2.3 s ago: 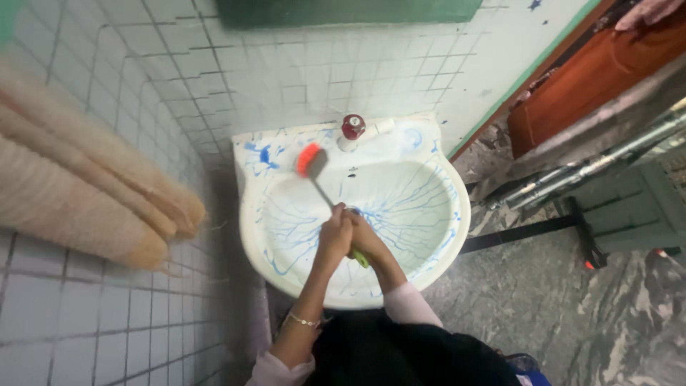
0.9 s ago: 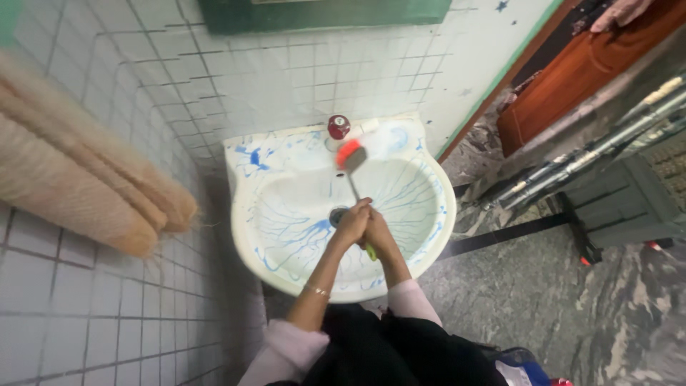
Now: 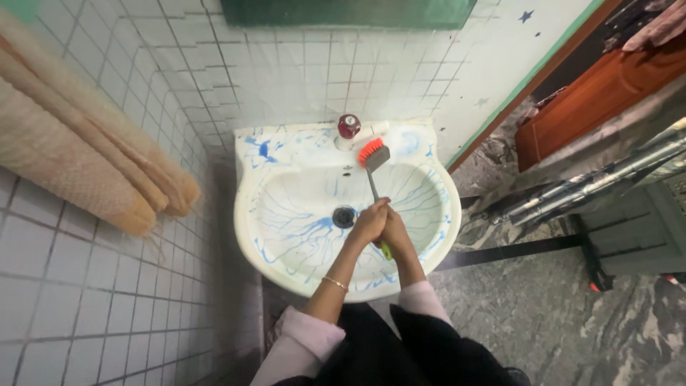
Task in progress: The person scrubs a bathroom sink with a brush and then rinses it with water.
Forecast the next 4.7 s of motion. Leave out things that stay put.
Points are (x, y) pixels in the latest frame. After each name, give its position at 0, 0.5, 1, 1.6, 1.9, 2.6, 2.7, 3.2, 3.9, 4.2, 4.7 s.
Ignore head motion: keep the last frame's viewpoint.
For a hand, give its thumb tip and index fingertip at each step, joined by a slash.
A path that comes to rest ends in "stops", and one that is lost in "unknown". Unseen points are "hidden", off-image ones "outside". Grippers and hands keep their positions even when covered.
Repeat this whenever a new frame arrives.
scrub brush with orange bristles and green handle: (376, 197) (357, 199) (360, 200) (378, 185) (363, 172) (336, 172) (341, 178) (364, 171) (332, 158) (343, 159) (338, 152)
left hand: (381, 207)/(386, 201) (365, 207)/(370, 199) (365, 211)/(369, 203) (377, 192)/(388, 182) (367, 182)/(379, 174) (347, 172)/(358, 162) (349, 174)/(359, 163) (360, 179)/(373, 170) (334, 167)/(339, 153) (345, 175)/(352, 162) (348, 169)/(355, 156)
right hand: (377, 213)/(372, 216) (357, 218)/(354, 217) (359, 223)/(361, 213) (378, 202)/(385, 198) (356, 193)/(361, 190) (364, 180)/(369, 184) (363, 178)/(368, 179) (361, 184)/(368, 188) (340, 191)/(345, 173) (340, 193)/(352, 173) (337, 187)/(355, 166)

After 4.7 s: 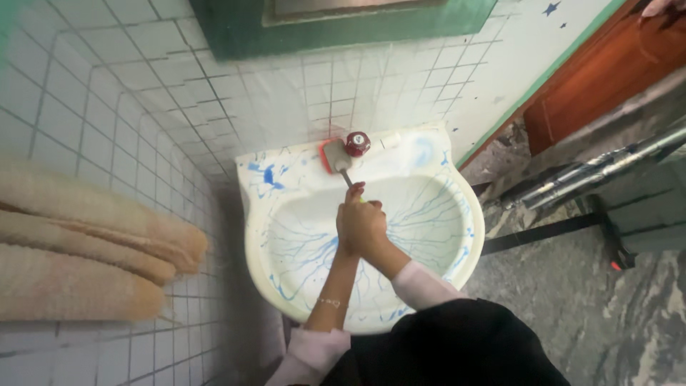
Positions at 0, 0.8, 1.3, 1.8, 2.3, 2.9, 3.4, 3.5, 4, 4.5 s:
scrub brush with orange bristles and green handle: (349, 183) (349, 204) (353, 200) (358, 199) (374, 197) (364, 174) (348, 168) (359, 181) (413, 207) (428, 229)
left hand: (362, 203)/(368, 187) (359, 215)/(356, 210) (361, 211)/(353, 210) (366, 203)/(362, 199) (383, 216)/(381, 198) (375, 185)/(374, 186) (352, 169)/(362, 161) (360, 174)/(368, 165) (429, 219)/(425, 212) (410, 226)/(430, 204)
right hand: (352, 220)/(368, 195) (348, 233)/(345, 221) (351, 226)/(351, 227) (374, 238)/(369, 220) (377, 223)/(378, 220) (370, 186)/(369, 181) (343, 165)/(352, 171) (342, 176)/(350, 181) (424, 240)/(427, 221) (457, 269)/(460, 255)

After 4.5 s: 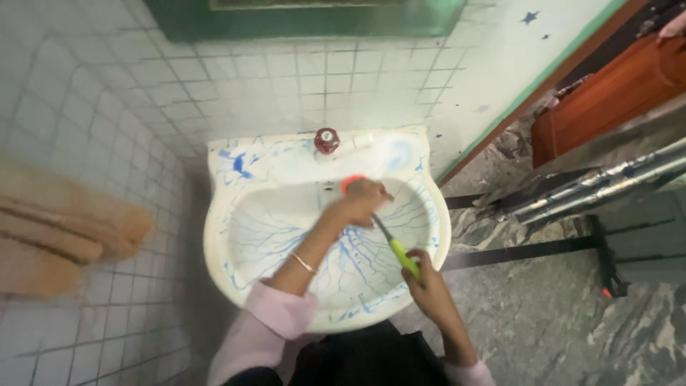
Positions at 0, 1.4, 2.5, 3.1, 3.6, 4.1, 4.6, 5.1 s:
scrub brush with orange bristles and green handle: (382, 226) (378, 214) (368, 190) (369, 176) (367, 199) (365, 209) (354, 216) (359, 199)
left hand: (368, 221)/(390, 201) (254, 180)/(255, 181) (379, 205)/(394, 212) (380, 178)/(383, 183) (383, 200)/(385, 202) (380, 212)/(380, 215) (369, 224)/(370, 227) (374, 199)/(377, 210)
right hand: (405, 269)/(411, 255) (401, 247)/(405, 228) (398, 220)/(395, 198) (379, 204)/(374, 186) (386, 227)/(381, 209) (382, 249)/(377, 224) (382, 257)/(376, 241) (387, 236)/(385, 229)

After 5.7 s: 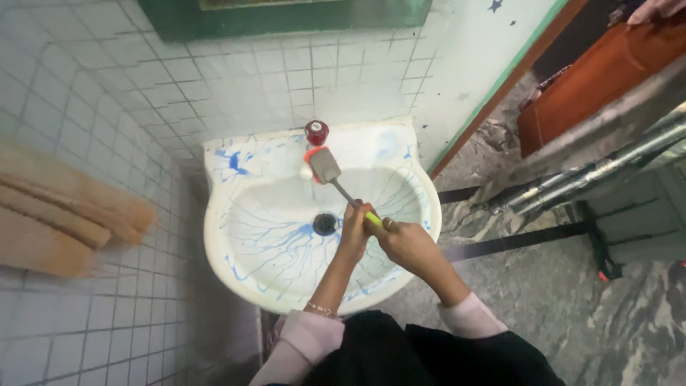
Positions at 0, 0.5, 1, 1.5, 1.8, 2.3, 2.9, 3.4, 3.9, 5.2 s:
scrub brush with orange bristles and green handle: (348, 197) (351, 193) (357, 197) (295, 211) (273, 205) (269, 188) (263, 183) (264, 172) (263, 177) (267, 164)
left hand: (368, 205)/(367, 206) (370, 199)/(370, 202) (374, 200)/(377, 203) (309, 219)/(314, 213) (283, 224)/(292, 211) (283, 207)/(288, 190) (255, 184)/(254, 178) (248, 178)/(257, 171) (245, 172)/(256, 168) (269, 155)/(282, 153)
right hand: (385, 232)/(369, 217) (383, 222)/(370, 212) (389, 225)/(374, 215) (310, 281)/(301, 257) (229, 244)/(241, 239) (235, 210)/(247, 213) (251, 210)/(254, 206) (253, 201)/(260, 198) (248, 191)/(253, 189) (525, 154)/(528, 67)

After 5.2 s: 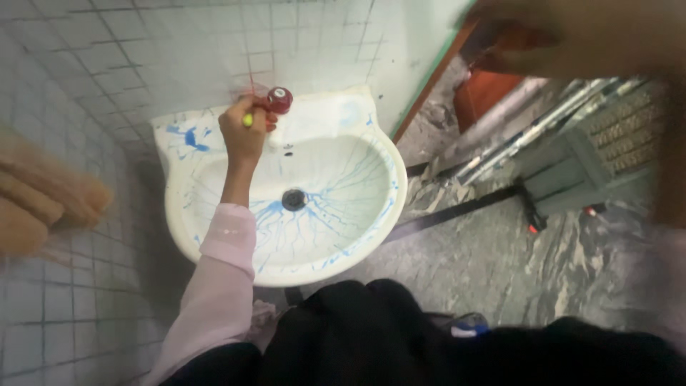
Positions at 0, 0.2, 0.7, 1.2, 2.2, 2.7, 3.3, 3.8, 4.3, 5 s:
scrub brush with orange bristles and green handle: (258, 115) (251, 118) (255, 124) (247, 130) (253, 113) (272, 141) (336, 136) (326, 133) (335, 147) (329, 135)
left hand: (259, 105)/(272, 103) (251, 109)/(265, 106) (254, 127)/(261, 131) (234, 146)/(244, 144) (249, 131)/(259, 134) (297, 172)/(298, 164) (367, 155)/(367, 145) (350, 135)/(351, 128) (376, 162)/(375, 152) (361, 153)/(361, 145)
right hand: (517, 36)/outside (314, 124)/(302, 89) (256, 135)/(254, 132) (252, 145)/(254, 140) (251, 131)/(253, 128) (265, 157)/(267, 153) (327, 144)/(325, 134) (328, 144)/(318, 143) (336, 159)/(331, 155) (325, 147)/(324, 135)

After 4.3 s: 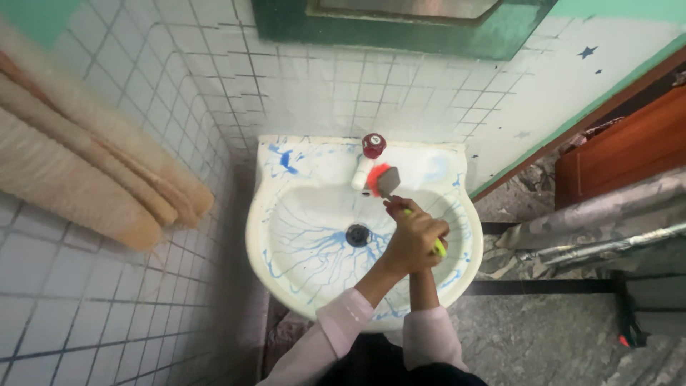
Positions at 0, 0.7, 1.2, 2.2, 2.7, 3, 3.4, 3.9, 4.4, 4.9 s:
scrub brush with orange bristles and green handle: (402, 209) (399, 195) (395, 193) (402, 204) (411, 201) (411, 196) (458, 213) (454, 182) (453, 193) (458, 189)
left hand: (441, 245)/(442, 236) (427, 228)/(429, 222) (418, 225)/(421, 220) (423, 234)/(428, 231) (426, 226)/(430, 220) (426, 220)/(432, 217) (435, 257)/(460, 233) (358, 180)/(356, 180) (358, 186)/(355, 184) (357, 186)/(356, 183)
right hand: (399, 215)/(395, 209) (391, 200)/(394, 187) (387, 195)/(386, 182) (394, 211)/(395, 199) (416, 235)/(422, 208) (436, 228)/(427, 217) (463, 220)/(451, 214) (464, 214)/(468, 195) (466, 214)/(471, 202) (459, 214)/(466, 204)

